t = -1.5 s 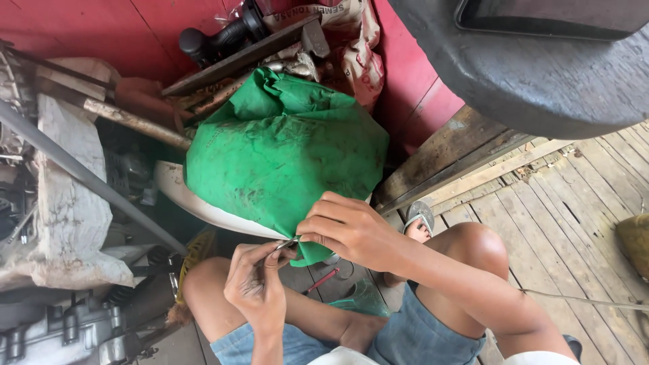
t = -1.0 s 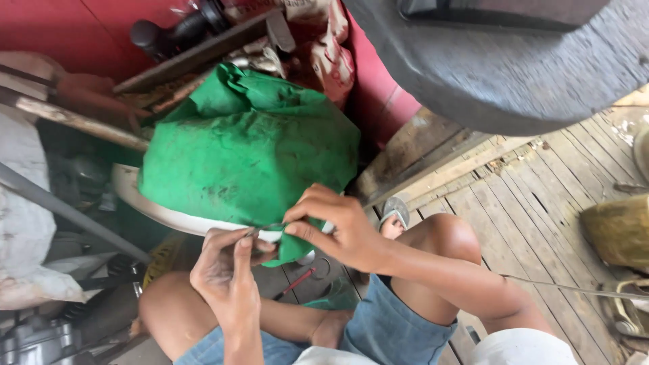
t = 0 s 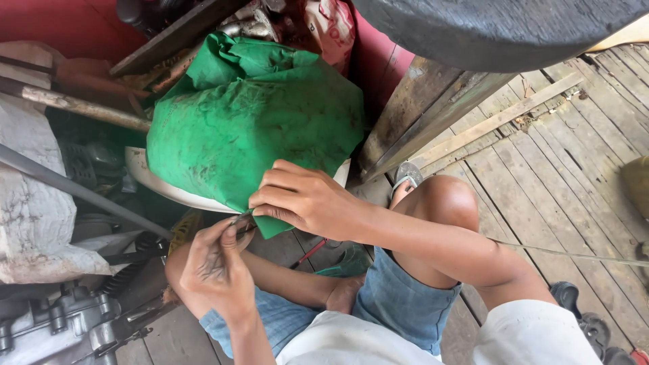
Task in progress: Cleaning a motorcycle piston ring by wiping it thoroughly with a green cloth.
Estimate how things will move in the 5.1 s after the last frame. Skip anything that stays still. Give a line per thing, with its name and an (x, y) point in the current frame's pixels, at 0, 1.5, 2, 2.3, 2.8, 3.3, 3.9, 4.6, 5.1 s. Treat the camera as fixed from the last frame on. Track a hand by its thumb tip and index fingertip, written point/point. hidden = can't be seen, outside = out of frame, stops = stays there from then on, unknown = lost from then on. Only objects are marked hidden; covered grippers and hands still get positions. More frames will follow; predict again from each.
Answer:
dark metal piston ring: (244, 220) (228, 224) (245, 222) (242, 215) (243, 210) (246, 201) (250, 193) (268, 187) (250, 177)
green cloth bag: (256, 127) (226, 141) (225, 148) (225, 146) (228, 141) (234, 136) (237, 132) (242, 132) (241, 126)
left hand: (234, 230)/(232, 223) (205, 225)/(212, 220) (224, 209)/(232, 205) (218, 206)/(225, 203) (217, 195)/(226, 193) (218, 180)/(227, 178) (230, 170)/(239, 168) (251, 184)/(268, 180) (207, 200)/(181, 170)
right hand: (258, 212)/(252, 206) (244, 210)/(249, 215) (262, 217)/(269, 221) (264, 212)/(265, 212) (268, 203)/(268, 200) (275, 198)/(274, 194) (273, 196)/(274, 198) (282, 194)/(285, 198) (275, 171)/(274, 175)

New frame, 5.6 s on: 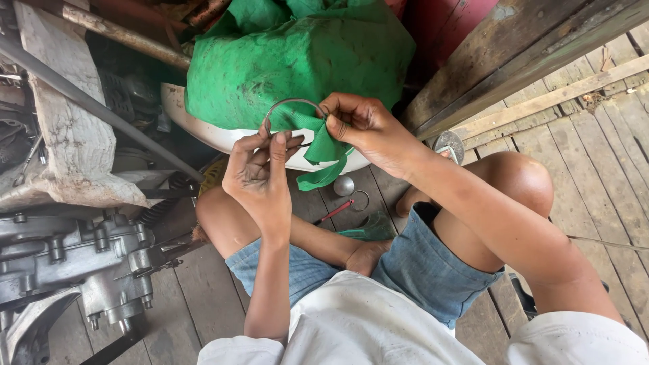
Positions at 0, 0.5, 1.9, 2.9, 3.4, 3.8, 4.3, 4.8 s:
dark metal piston ring: (294, 123) (292, 129) (290, 109) (291, 134) (298, 153) (290, 151) (252, 164) (253, 175)
green cloth bag: (298, 67) (316, 64) (331, 54) (331, 60) (332, 59) (340, 60) (321, 63) (305, 3)
left hand: (280, 137)/(277, 138) (270, 133)/(272, 143) (277, 134)/(272, 115) (274, 134)/(283, 142) (284, 150)/(287, 151) (267, 144)/(279, 144) (230, 166)/(239, 165) (240, 187)/(241, 185)
right hand: (322, 121)/(321, 123) (319, 125)/(319, 126) (319, 110)/(317, 115) (311, 124)/(313, 127) (313, 140)/(321, 149) (309, 140)/(315, 148) (315, 145)/(329, 147) outside

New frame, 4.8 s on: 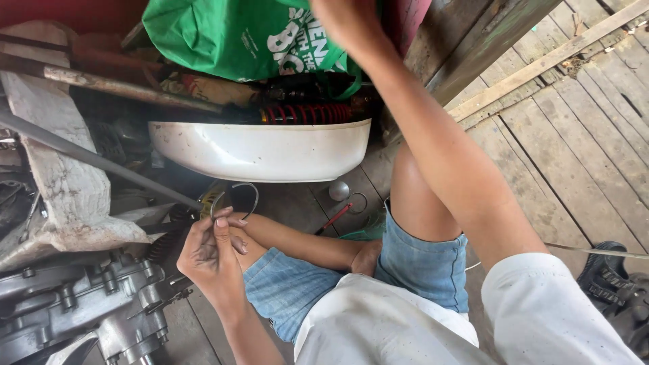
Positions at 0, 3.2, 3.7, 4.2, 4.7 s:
dark metal piston ring: (235, 202) (295, 160) (299, 175) (300, 167) (309, 160)
green cloth bag: (248, 35) (277, 70) stops
right hand: (285, 14)/outside (309, 150)/(318, 155) (310, 163)/(316, 166) (321, 166)/(315, 158) (330, 160)/(325, 152)

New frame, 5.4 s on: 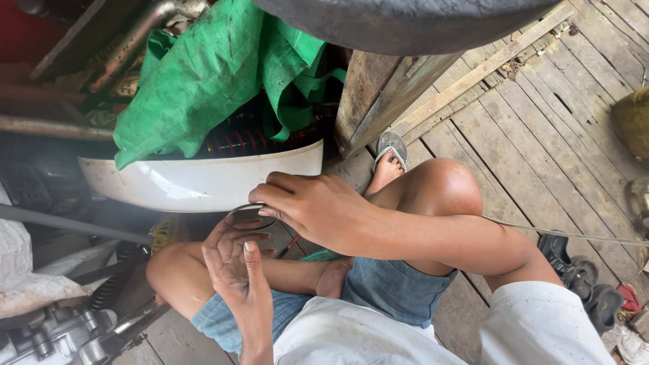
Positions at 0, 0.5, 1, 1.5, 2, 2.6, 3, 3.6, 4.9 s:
dark metal piston ring: (251, 217) (251, 272) (269, 299) (268, 309) (263, 318) (270, 319) (273, 322) (285, 295) (283, 289)
left hand: (255, 240)/(231, 217) (230, 311)/(235, 272) (270, 361)/(248, 347) outside/(243, 359) outside/(240, 358) (281, 354)/(261, 343) (277, 354)/(260, 350) (294, 340)/(280, 326) (315, 320)/(302, 316)
right hand: (269, 212)/(261, 200) (278, 250)/(258, 233) (290, 263)/(268, 247) (287, 276)/(265, 256) (277, 296)/(260, 274) (269, 303)/(267, 287) (273, 284)/(260, 259) (285, 277)/(267, 249) (304, 298)/(275, 264)

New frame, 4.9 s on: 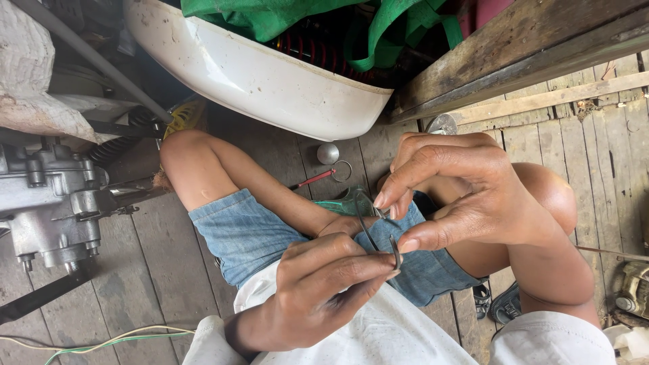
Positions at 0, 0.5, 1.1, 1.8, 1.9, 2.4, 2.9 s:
dark metal piston ring: (378, 231) (382, 220) (406, 209) (393, 213) (392, 213) (385, 216) (388, 222)
left hand: (391, 275)/(392, 266) (377, 262)/(392, 249) (367, 242)/(330, 210) (367, 248)/(345, 229) (366, 249)/(345, 231) (377, 269)/(351, 244) (386, 276)/(361, 248)
right hand: (399, 250)/(388, 202) (394, 279)/(354, 188) (421, 275)/(390, 167) (416, 272)/(404, 181) (416, 266)/(400, 178) (414, 270)/(383, 172) (415, 275)/(386, 176)

